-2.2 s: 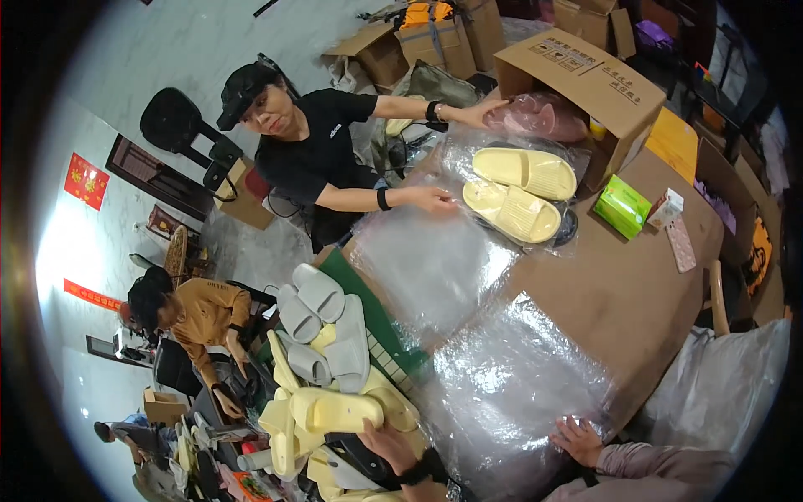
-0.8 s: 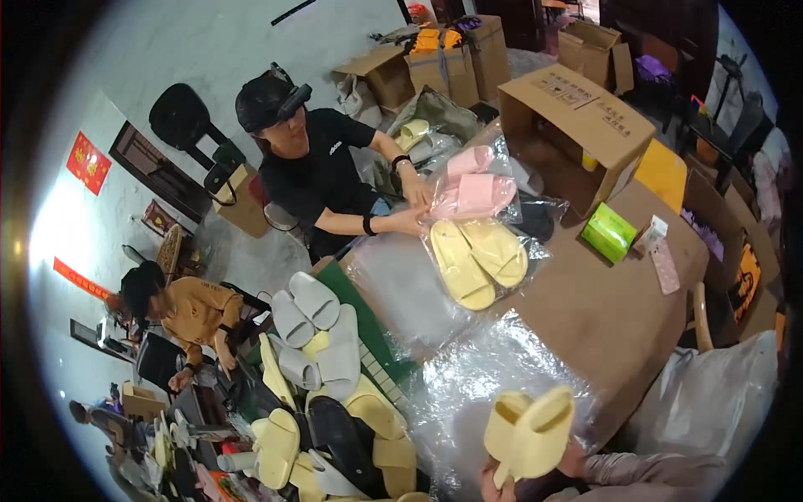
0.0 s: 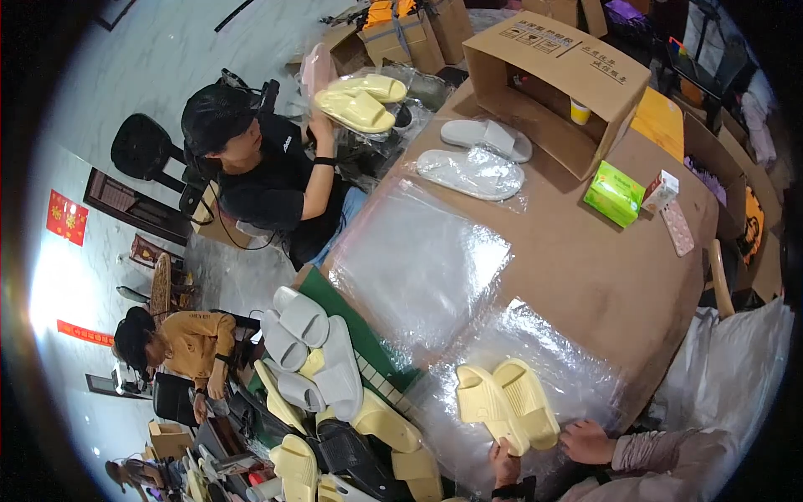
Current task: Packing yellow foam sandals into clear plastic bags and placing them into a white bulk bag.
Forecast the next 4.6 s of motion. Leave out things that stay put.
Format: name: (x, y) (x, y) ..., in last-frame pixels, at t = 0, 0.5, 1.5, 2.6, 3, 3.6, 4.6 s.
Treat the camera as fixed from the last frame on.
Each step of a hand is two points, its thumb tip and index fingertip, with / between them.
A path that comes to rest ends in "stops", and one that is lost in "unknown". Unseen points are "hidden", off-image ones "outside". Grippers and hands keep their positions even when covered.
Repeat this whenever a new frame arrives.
pair of yellow foam sandals: (507, 405) (512, 404) (509, 402) (522, 389) (512, 394) (504, 405) (525, 409)
left hand: (505, 443)/(511, 437) (498, 437)/(511, 431) (498, 438)/(507, 427) (540, 425)/(511, 420) (534, 427)/(506, 424) (511, 445)/(503, 436) (499, 455)/(507, 449)
right hand: (568, 448)/(566, 438) (545, 436)/(553, 411) (544, 437)/(542, 424) (556, 428)/(551, 410) (547, 433)/(543, 418) (544, 432)/(544, 425) (569, 425)/(567, 412)

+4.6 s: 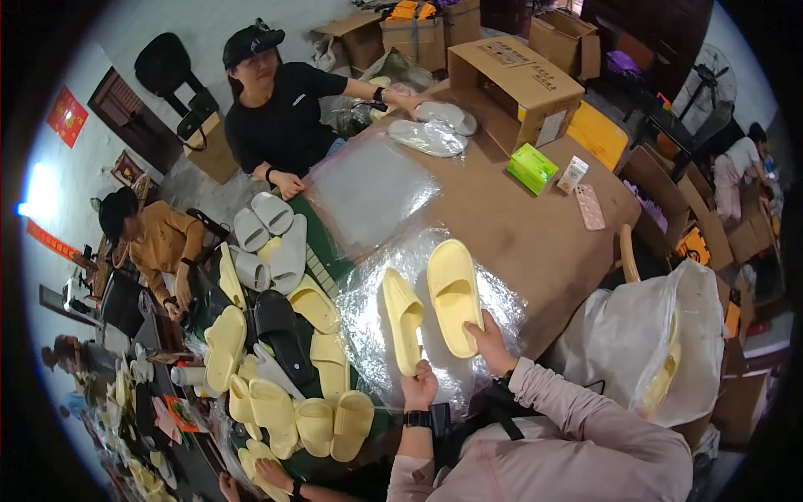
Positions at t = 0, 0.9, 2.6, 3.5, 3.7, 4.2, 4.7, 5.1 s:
pair of yellow foam sandals: (432, 309) (389, 346) (405, 326) (407, 326) (413, 331) (408, 331) (413, 325) (413, 336)
left hand: (406, 360)/(414, 354) (384, 383)/(394, 367) (407, 371)/(426, 368) (463, 400)/(451, 392) (467, 403)/(452, 391) (453, 407)/(444, 395) (468, 393)/(455, 377) (463, 391)/(444, 376)
right hand: (467, 324)/(466, 315) (428, 359)/(442, 345) (446, 326)/(451, 314) (419, 356)/(408, 340) (415, 360)/(406, 341) (409, 359)/(399, 344) (415, 350)/(414, 339) (419, 358)/(414, 338)

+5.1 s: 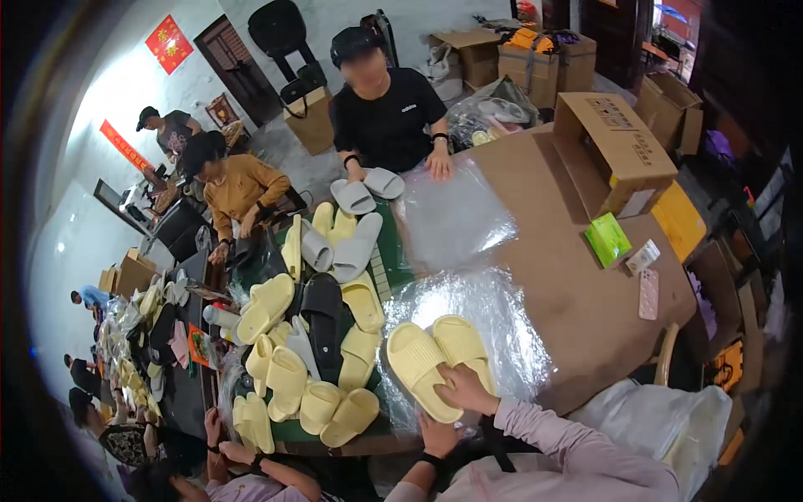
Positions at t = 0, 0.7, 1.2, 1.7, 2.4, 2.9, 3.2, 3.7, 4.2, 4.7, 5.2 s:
pair of yellow foam sandals: (440, 364) (457, 364) (520, 347) (504, 371) (477, 426) (491, 383) (493, 370) (487, 343) (434, 375) (434, 379) (493, 342)
clear plastic bag: (464, 345) (464, 345) (464, 345) (464, 345) (457, 340) (450, 350) (449, 359) (475, 361) (450, 384) (444, 390) (498, 357)
left hand: (464, 429)/(453, 408) (445, 422)/(441, 406) (430, 403)/(430, 401) (456, 414)/(455, 393) (430, 406)/(431, 391) (432, 392)/(430, 379) (440, 398)/(443, 380) (483, 428)/(495, 414) (442, 407)/(446, 393) (445, 408)/(450, 403) (450, 408)/(436, 390)
right hand: (437, 386)/(440, 367) (460, 382)/(465, 360) (533, 358)/(524, 348) (515, 383)/(511, 373) (490, 430)/(486, 428) (494, 392)/(490, 391) (492, 391)/(485, 381) (480, 376)/(478, 358) (462, 386)/(458, 374) (456, 423)/(455, 388) (536, 343)/(532, 332)

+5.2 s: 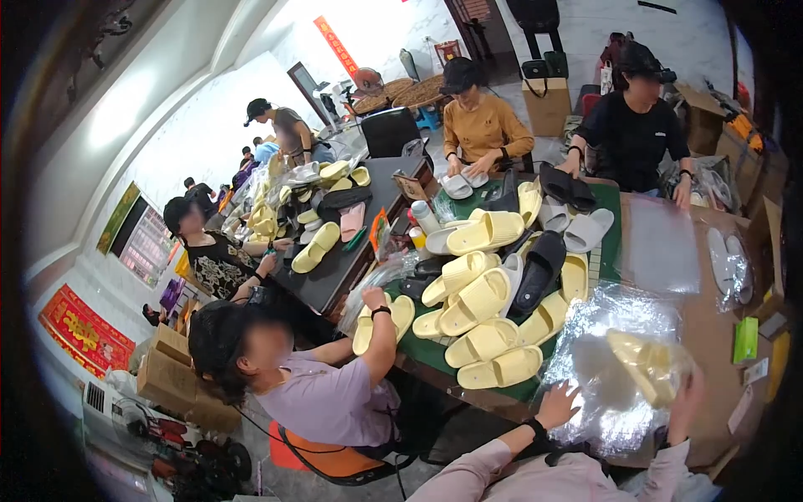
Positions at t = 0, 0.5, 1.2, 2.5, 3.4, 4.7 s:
pair of yellow foam sandals: (650, 365) (700, 349) stops
clear plastic bag: (649, 379) (695, 364) stops
left hand: (577, 407)/(579, 385) (566, 416)/(575, 395) (551, 405)/(547, 379) (534, 391)/(531, 399) (550, 414)/(547, 414) (483, 323)/(462, 311)
right hand: (686, 377)/(688, 367) (699, 375)/(715, 356) unknown

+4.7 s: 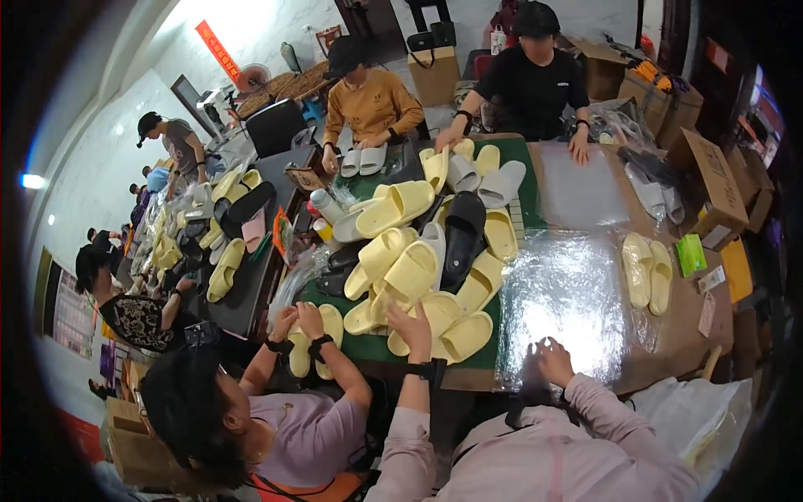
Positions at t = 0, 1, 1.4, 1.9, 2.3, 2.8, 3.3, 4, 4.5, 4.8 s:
pair of yellow foam sandals: (394, 271) (526, 283) (589, 329) (580, 328) (583, 324) (581, 357) (579, 381) (602, 351) (595, 322) (596, 322)
clear plastic bag: (562, 307) (562, 307) (562, 307) (562, 307) (562, 307) (562, 307) (583, 302) (582, 307) (603, 324) (595, 324)
left hand: (419, 301)/(394, 294) (521, 295)/(531, 294) (569, 342)/(570, 337) (532, 392)/(540, 377) (535, 390)/(544, 375) (535, 364)/(535, 351) (551, 328)/(547, 328) (556, 331)/(562, 319) (589, 385)/(602, 380) (610, 404)/(624, 401)
right hand: (541, 363)/(539, 344) (536, 354)/(538, 339) (614, 342)/(615, 342) (559, 341)/(564, 330) (573, 332)/(582, 319) (591, 364)/(583, 354) (588, 386)/(576, 378) (587, 362)/(586, 353) (577, 344)/(579, 330) (582, 327)/(582, 316)

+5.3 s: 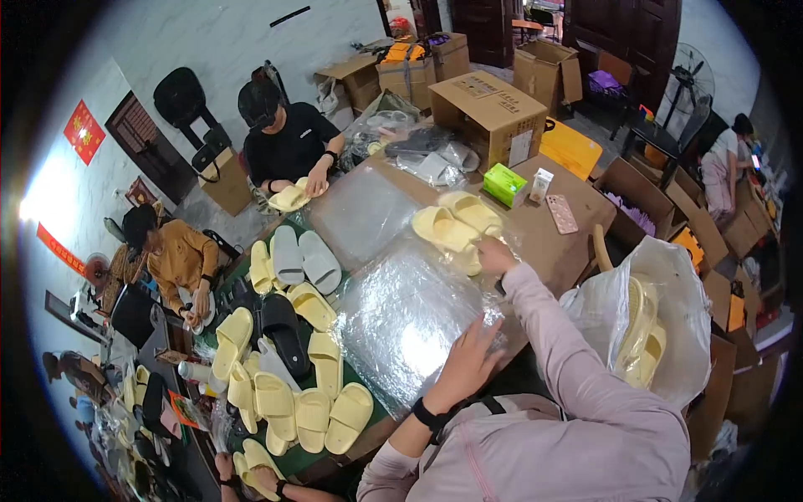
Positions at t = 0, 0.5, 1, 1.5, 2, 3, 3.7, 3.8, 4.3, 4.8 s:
clear plastic bag: (464, 235) (453, 218) stops
pair of yellow foam sandals: (261, 404) (261, 404) (261, 404) (266, 387) (247, 369) (420, 331) (416, 326) (416, 326) (416, 336) (415, 339)
left hand: (494, 349)/(492, 318) (454, 388)/(446, 373) (304, 413)/(291, 413) (258, 400)/(258, 401) (252, 386)/(252, 377) (421, 342)/(432, 337) (441, 367)/(440, 351) (443, 370)/(441, 356) (406, 364)/(402, 349) (404, 359)/(404, 347)
right hand: (476, 256)/(468, 243) (463, 267)/(471, 250) (442, 384)/(441, 360) (445, 384)/(443, 358) (446, 384)/(443, 358) (457, 376)/(455, 367) (378, 341)/(371, 334) (375, 342)/(368, 334) (418, 345)/(412, 336) (408, 428)/(398, 415)

